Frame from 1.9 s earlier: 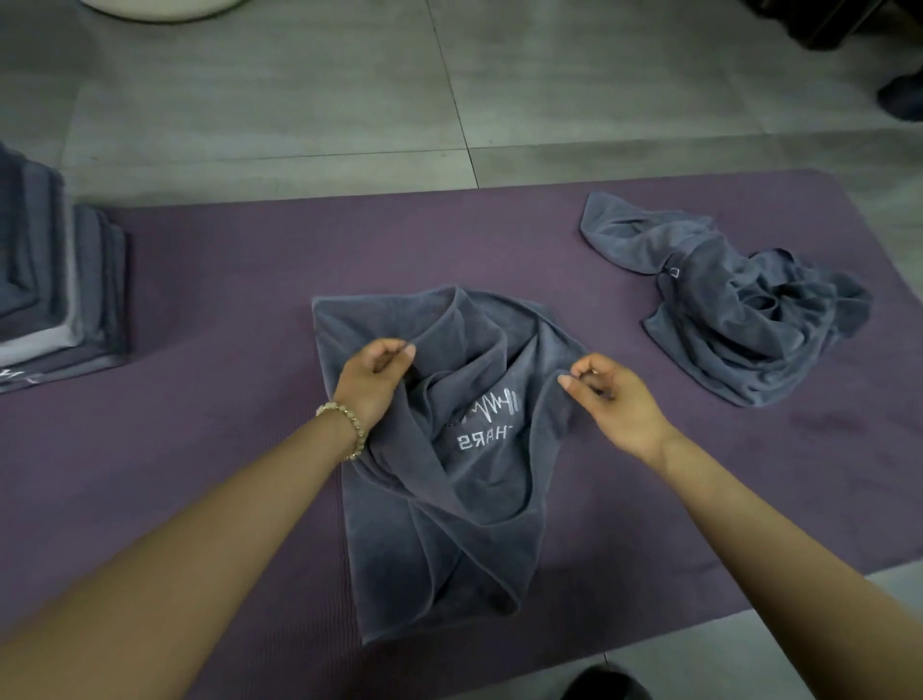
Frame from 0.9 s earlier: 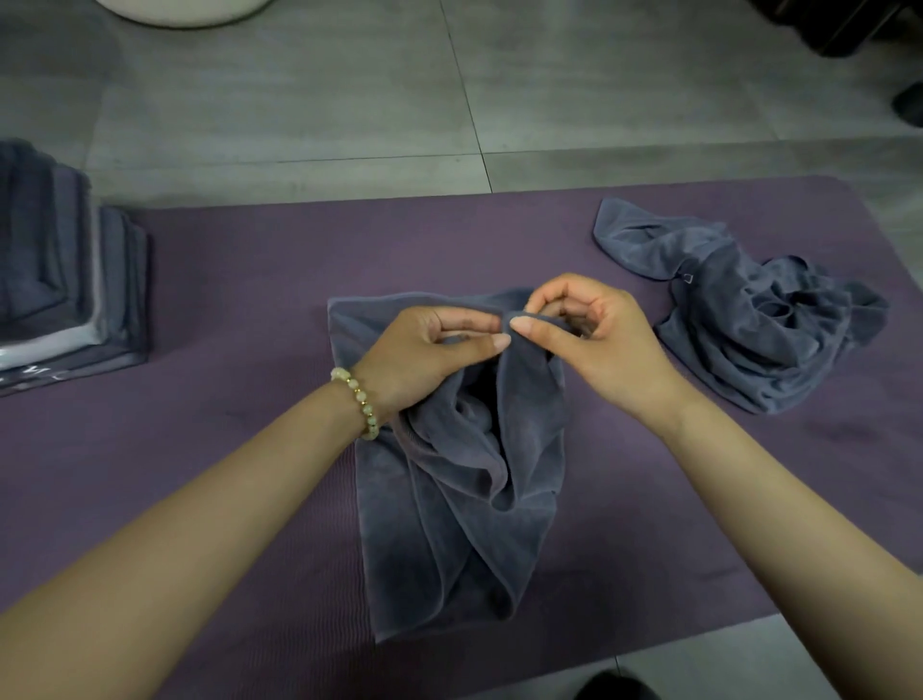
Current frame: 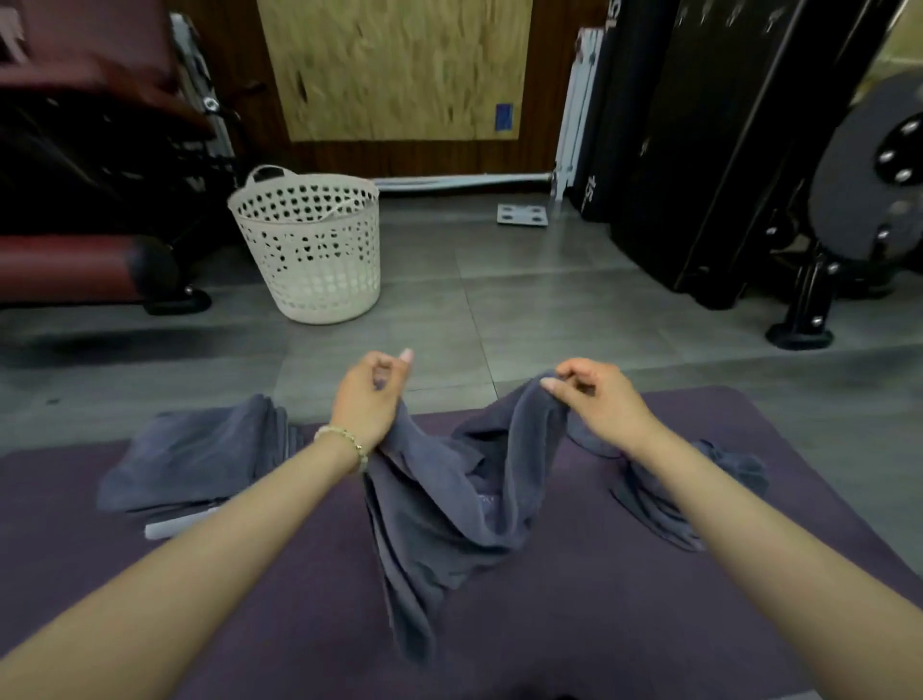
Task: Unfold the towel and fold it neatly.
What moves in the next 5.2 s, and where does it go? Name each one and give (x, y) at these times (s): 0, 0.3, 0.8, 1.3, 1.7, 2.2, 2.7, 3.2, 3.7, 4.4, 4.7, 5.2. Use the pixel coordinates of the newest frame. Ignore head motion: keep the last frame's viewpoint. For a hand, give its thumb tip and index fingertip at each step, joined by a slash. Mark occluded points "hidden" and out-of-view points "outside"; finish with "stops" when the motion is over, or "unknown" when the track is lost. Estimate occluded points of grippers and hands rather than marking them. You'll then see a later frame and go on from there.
grey towel with white logo: (461, 491) (484, 456) (471, 500) (449, 565) (457, 533) (463, 513) (460, 542) (463, 539) (459, 538) (456, 490) (454, 474) (454, 472)
left hand: (411, 350)/(403, 377) (205, 310)/(239, 343) (266, 384)/(247, 401) (306, 401)/(312, 434) (356, 420)/(351, 428) (373, 394)/(371, 398) (382, 521)/(354, 546) (407, 581)/(394, 588) (361, 593)/(353, 615) (358, 494)/(363, 511) (346, 493)/(337, 509) (387, 479)/(374, 488)
right hand: (542, 383)/(551, 385) (693, 327)/(691, 342) (740, 286)/(723, 310) (606, 388)/(604, 418) (577, 407)/(580, 426) (552, 378)/(551, 383) (546, 516)/(560, 504) (543, 574)/(549, 578) (567, 596)/(584, 601) (545, 479)/(548, 491) (543, 485)/(554, 489) (517, 473)/(525, 476)

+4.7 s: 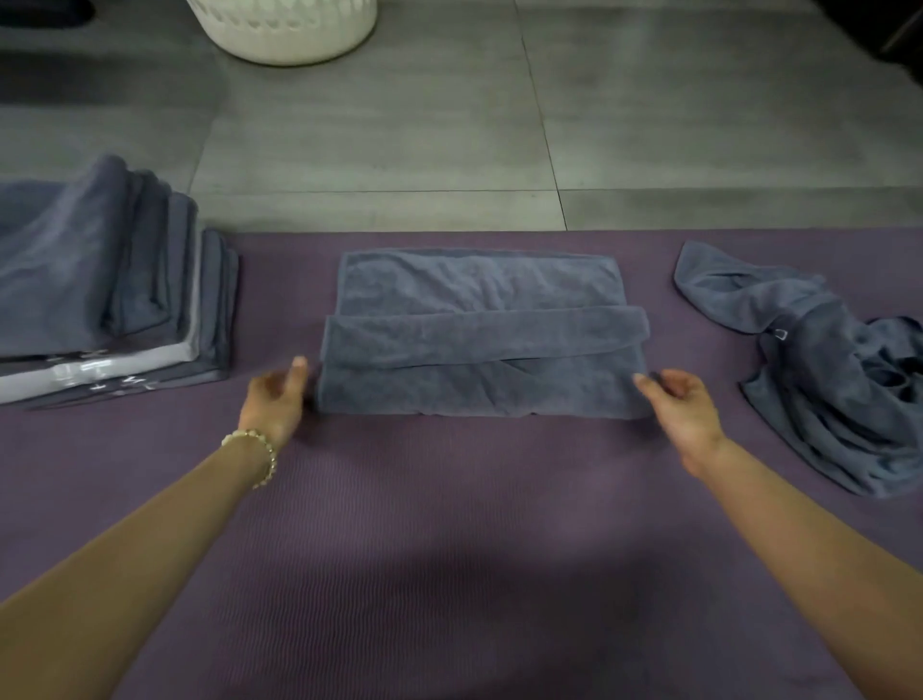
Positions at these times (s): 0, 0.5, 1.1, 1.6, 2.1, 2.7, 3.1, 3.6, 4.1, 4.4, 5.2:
grey towel with white logo: (483, 336) (484, 336) (483, 434) (477, 433) (479, 436) (481, 414) (487, 412) (484, 414) (484, 411) (538, 402) (589, 411)
left hand: (299, 357)/(292, 376) (370, 341)/(351, 350) (346, 484)/(297, 401) (351, 413)/(341, 417) (324, 365)/(324, 381) (335, 339)/(330, 362) (319, 411)/(321, 427) (320, 422)/(296, 425) (379, 390)/(362, 406) (521, 361)/(508, 303) (579, 445)/(562, 386)
right hand: (634, 372)/(647, 376) (597, 350)/(606, 354) (613, 493)/(671, 425) (627, 442)/(625, 430) (635, 376)/(639, 389) (622, 344)/(639, 349) (643, 421)/(646, 448) (638, 413)/(657, 406) (551, 438)/(559, 388) (610, 380)/(576, 389) (656, 391)/(657, 410)

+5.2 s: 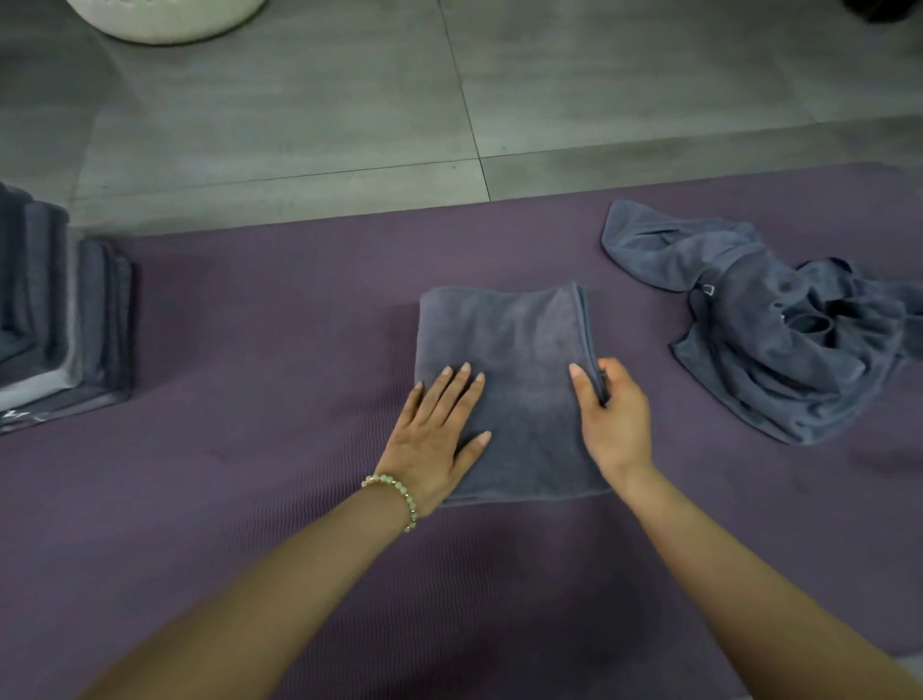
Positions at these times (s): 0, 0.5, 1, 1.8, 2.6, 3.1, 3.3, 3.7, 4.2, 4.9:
grey towel with white logo: (508, 394) (513, 402) (508, 402) (202, 190) outside outside stops
grey towel with white logo: (772, 325) (772, 325) (772, 325) (772, 325) (772, 325) (772, 325) (772, 325) (772, 325) (772, 325) (707, 363)
left hand: (493, 432)/(478, 371) (493, 368)/(481, 306) (465, 346)/(416, 351) (43, 25)/(166, 90) outside outside outside (68, 212)/(64, 153) (576, 350)/(548, 316) (601, 299)/(614, 354)
right hand: (576, 365)/(581, 384) (583, 375)/(584, 394) (585, 379)/(593, 380) (335, 255)/(314, 277) outside outside outside (390, 201)/(419, 92) (721, 372)/(758, 309) (609, 379)/(576, 395)

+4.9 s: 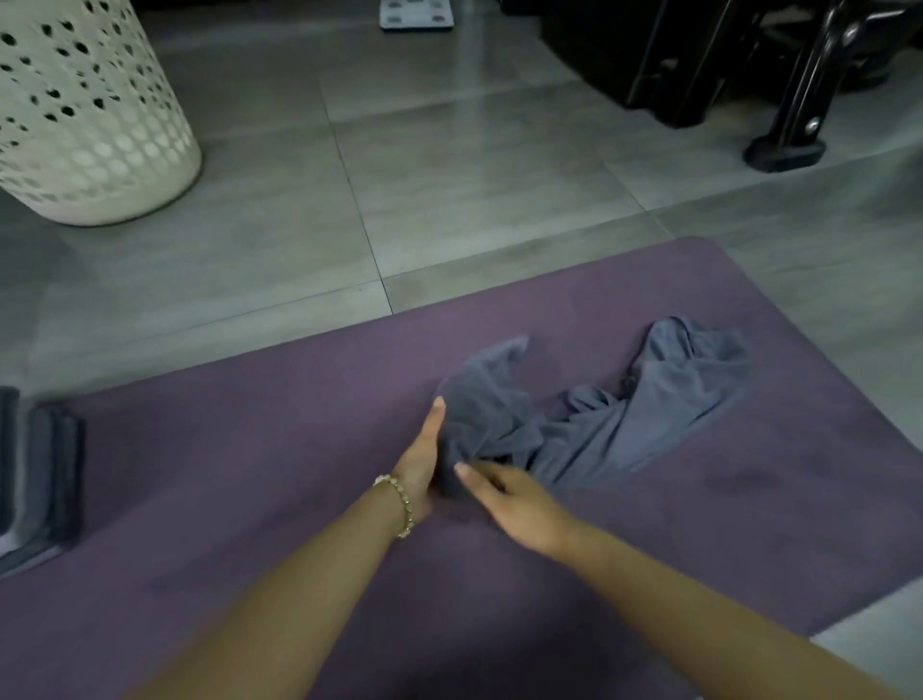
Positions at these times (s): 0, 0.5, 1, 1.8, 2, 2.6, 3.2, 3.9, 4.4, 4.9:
grey towel with white logo: (591, 419) (413, 457) hidden hidden hidden outside (233, 560) (363, 542) (388, 519) (425, 548)
left hand: (453, 399)/(481, 436) (194, 378)/(233, 391) unknown
right hand: (457, 465)/(444, 479) (241, 457)/(221, 459) unknown

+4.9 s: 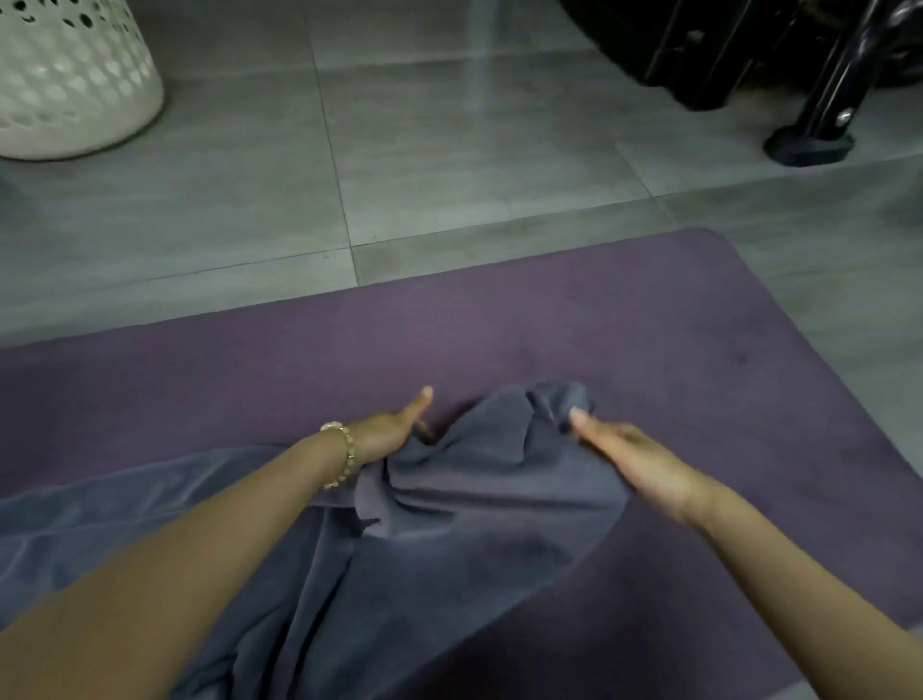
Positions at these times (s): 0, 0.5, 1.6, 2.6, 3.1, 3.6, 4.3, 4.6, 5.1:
grey towel with white logo: (353, 563) (422, 577) (566, 431) (549, 488) (525, 553) (414, 574) (354, 569) (268, 594) (171, 630)
left hand: (427, 385)/(434, 443) (559, 437)/(542, 462) (652, 195)/(646, 214) (620, 449)/(610, 405) (591, 467)/(580, 421) (307, 438)/(306, 429) (125, 465)/(112, 450) outside outside
right hand: (570, 411)/(547, 463) (622, 456)/(631, 463) (690, 454)/(677, 471) (776, 506)/(801, 531) (714, 500)/(736, 475) (427, 426)/(433, 391) (330, 406)/(340, 390) (72, 525)/(93, 490) (18, 493)/(33, 486)

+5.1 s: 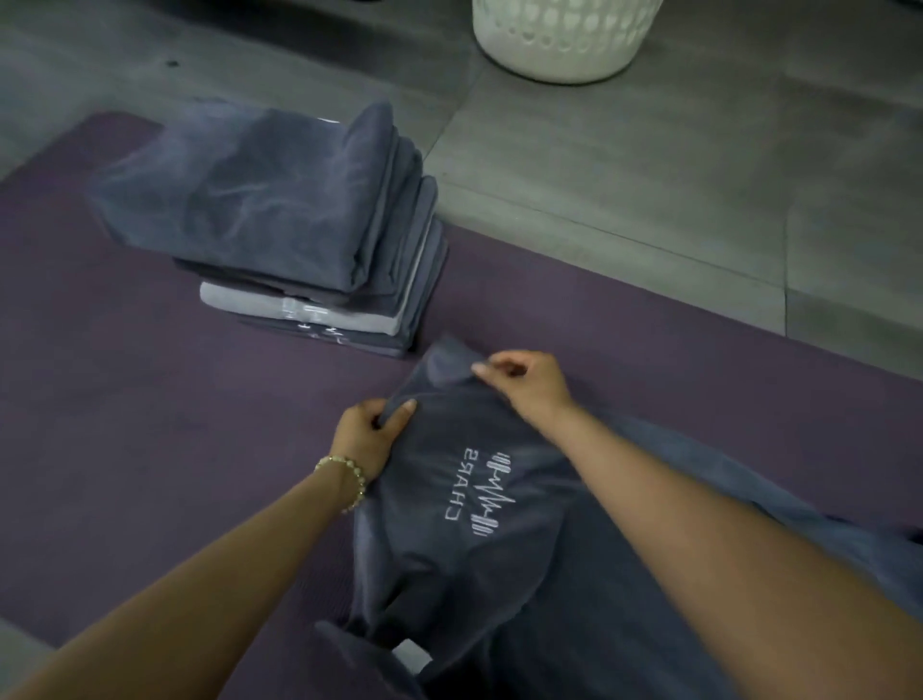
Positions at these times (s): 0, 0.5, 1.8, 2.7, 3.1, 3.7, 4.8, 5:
grey towel with white logo: (555, 577) (537, 559) outside outside outside hidden hidden hidden
left hand: (411, 404)/(402, 434) (376, 434)/(366, 448) outside outside outside unknown
right hand: (472, 367)/(480, 367) (446, 341)/(462, 313) outside outside outside unknown

